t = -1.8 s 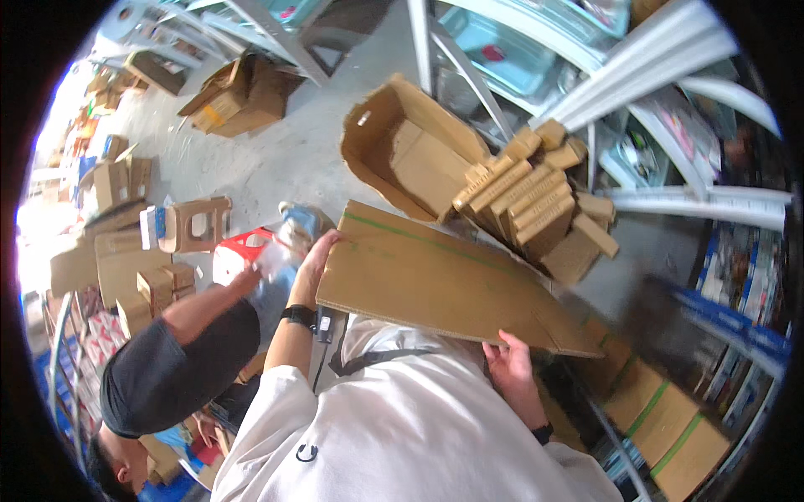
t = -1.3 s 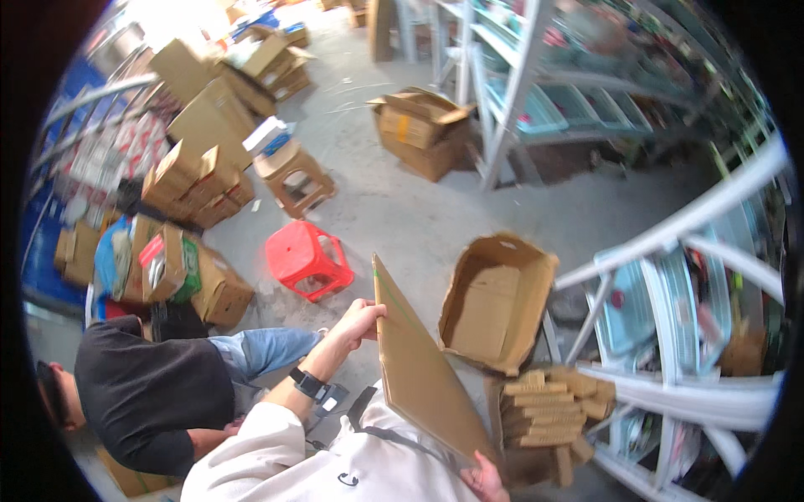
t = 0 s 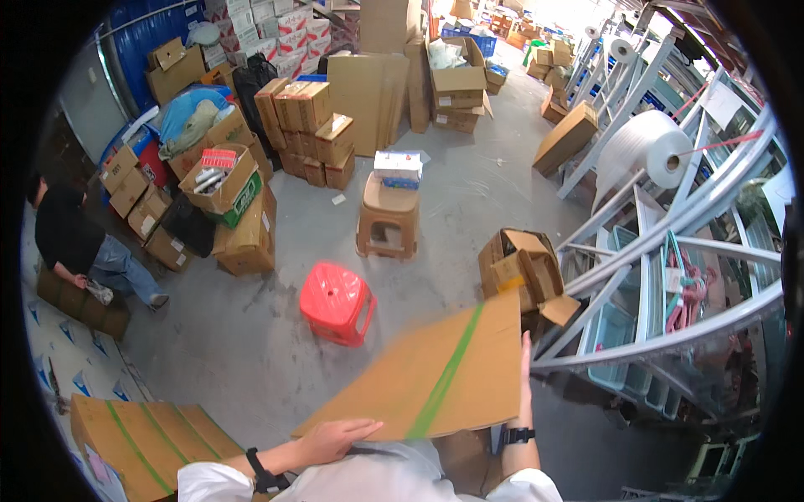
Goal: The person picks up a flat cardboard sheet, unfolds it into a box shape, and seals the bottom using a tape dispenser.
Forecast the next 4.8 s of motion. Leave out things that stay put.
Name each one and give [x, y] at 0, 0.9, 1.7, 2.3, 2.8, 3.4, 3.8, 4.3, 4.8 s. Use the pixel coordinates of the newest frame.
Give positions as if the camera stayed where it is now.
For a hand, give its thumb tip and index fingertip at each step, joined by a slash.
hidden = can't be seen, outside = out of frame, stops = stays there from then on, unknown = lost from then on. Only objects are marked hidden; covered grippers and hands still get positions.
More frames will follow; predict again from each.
brown cardboard box with green stripe: [433, 374] [447, 244] [505, 133] [502, 114] [505, 113] [528, 103] [540, 118] [533, 115] [513, 142]
left hand: [349, 445]/[379, 428] [486, 264]/[475, 255] [501, 168]/[494, 166] [491, 130]/[487, 125] [464, 111]/[454, 98] [467, 90]/[470, 92] [480, 105]/[474, 106] [493, 106]/[491, 110] [485, 140]/[476, 142]
right hand: [514, 338]/[494, 335] [487, 244]/[476, 244] [502, 150]/[499, 158] [505, 124]/[510, 122] [524, 134]/[534, 136] [550, 117]/[559, 119] [568, 134]/[571, 138] [562, 130]/[564, 133] [525, 150]/[528, 154]

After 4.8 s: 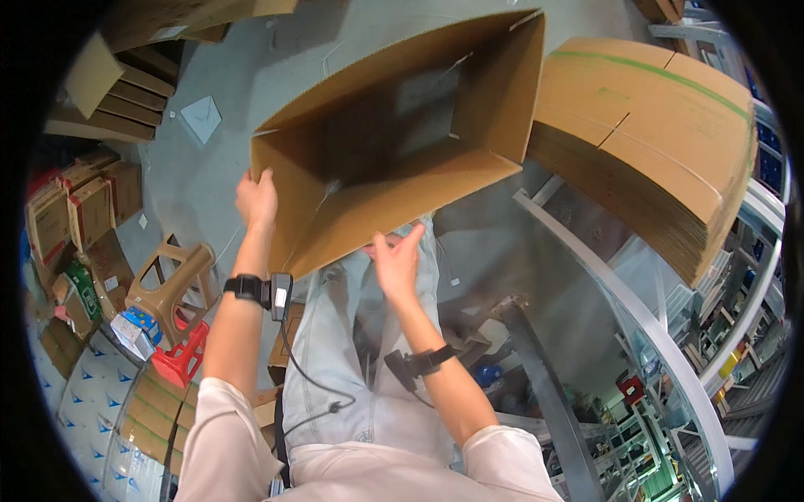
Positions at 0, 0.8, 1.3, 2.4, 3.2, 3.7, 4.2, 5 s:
brown cardboard box with green stripe: [392, 141] [340, 156] [319, 162] [341, 152] [339, 138] [342, 136] [339, 133] [343, 187]
left hand: [264, 171]/[250, 169] [241, 240]/[246, 257] [237, 233]/[226, 222] [314, 210]/[281, 180] [302, 219]/[291, 213] [278, 197]/[239, 192] [271, 220]/[256, 218] [286, 237]/[256, 232]
right hand: [385, 230]/[409, 220] [506, 133]/[505, 98] [476, 144]/[469, 112] [404, 200]/[415, 135] [421, 202]/[408, 182] [395, 148]/[407, 96] [446, 158]/[475, 146] [349, 200]/[347, 170]

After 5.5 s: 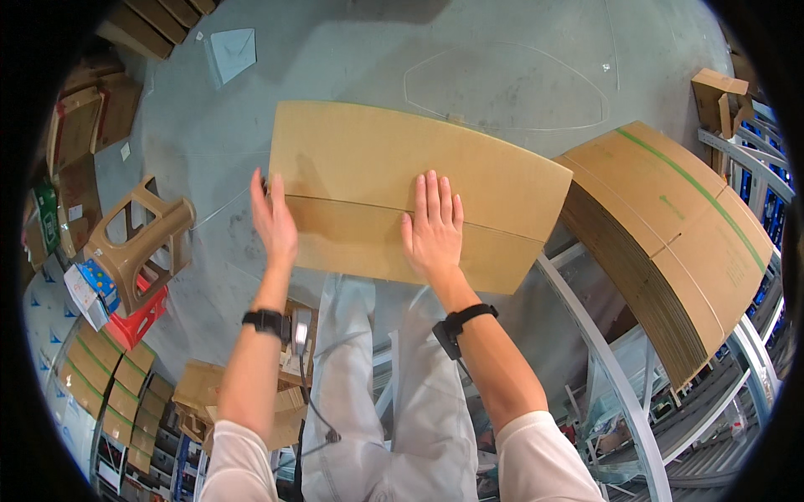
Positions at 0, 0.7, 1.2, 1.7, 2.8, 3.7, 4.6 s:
brown cardboard box with green stripe: [408, 201] [411, 198] [447, 249] [438, 228] [419, 233] [451, 217] [447, 229]
orange tape dispenser with yellowish tape roll: hidden hidden [685, 458] [685, 458] [657, 471] [574, 302] [610, 169]
left hand: [275, 169]/[262, 164] [240, 137]/[240, 137] [496, 148]/[482, 123] [436, 189]/[430, 154] [432, 219]/[421, 190] [489, 217]/[502, 177] [454, 216]/[464, 174]
right hand: [405, 213]/[421, 174] [521, 245]/[512, 237] [395, 342]/[380, 332] [457, 379]/[444, 375] [636, 484]/[639, 483] [572, 326]/[548, 302] [643, 166]/[628, 154]

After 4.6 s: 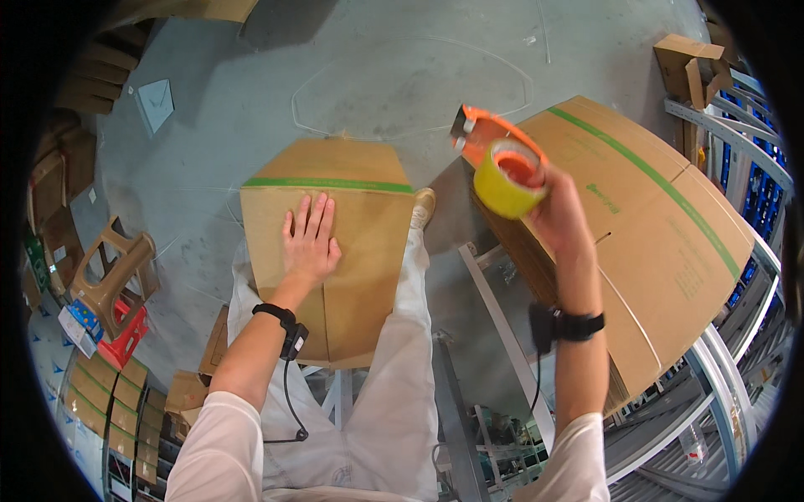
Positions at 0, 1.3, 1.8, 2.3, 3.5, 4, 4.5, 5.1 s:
brown cardboard box with green stripe: [327, 251] [330, 235] [330, 232] [316, 233] [316, 233] [304, 231] [328, 234] [339, 236]
orange tape dispenser with yellowish tape roll: [502, 166] [377, 144] [386, 118] [390, 150] [415, 136] [360, 130] [364, 144] [367, 143]
left hand: [332, 238]/[330, 199] [358, 243]/[362, 207] [354, 244]/[360, 211] [322, 153]/[305, 140] [253, 128]/[259, 128] [366, 280]/[308, 232] [350, 249]/[338, 220] [352, 243]/[346, 214]
right hand: [534, 159]/[516, 145] [362, 127]/[364, 135] [383, 107]/[384, 111] [401, 142]/[386, 138] [411, 114]/[404, 118] [338, 118]/[357, 114] [347, 132]/[352, 135] [346, 126]/[358, 129]

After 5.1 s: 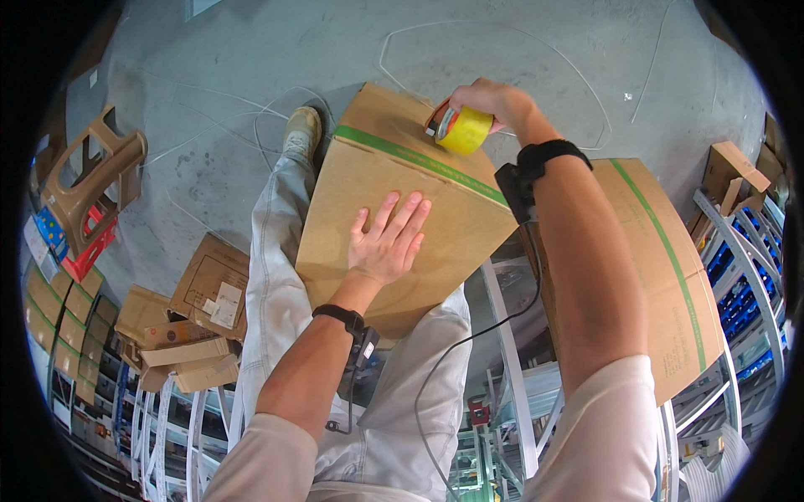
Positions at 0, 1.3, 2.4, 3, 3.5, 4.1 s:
orange tape dispenser with yellowish tape roll: [459, 127] [457, 132] [467, 118] [466, 138] [470, 141] [479, 162]
right hand: [455, 102]/[458, 108] [452, 120]/[439, 119] [452, 99]/[460, 108] [455, 117]/[456, 126] [461, 112]/[457, 128] [478, 127]/[476, 147]

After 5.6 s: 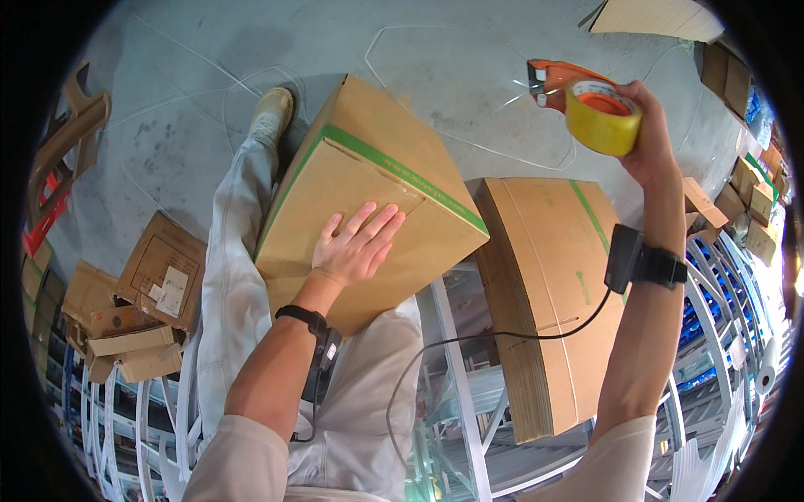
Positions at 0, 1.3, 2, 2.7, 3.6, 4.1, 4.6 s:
brown cardboard box with green stripe: [364, 210] [363, 207] [362, 207] [364, 215] [358, 224] [358, 226] [367, 218]
orange tape dispenser with yellowish tape roll: [590, 108] [453, 149] [456, 155] [448, 158] [446, 165] [447, 168] [446, 180]
left hand: [384, 242]/[398, 213] [386, 245]/[400, 216] [385, 245]/[398, 215] [433, 111]/[430, 118] [392, 123]/[387, 118] [405, 125]/[406, 121] [409, 155]/[402, 153]
right hand: [618, 82]/[594, 91] [459, 118]/[456, 133] [456, 125]/[458, 140] [450, 123]/[444, 140] [452, 132]/[444, 151] [456, 129]/[449, 146] [450, 145]/[445, 164]

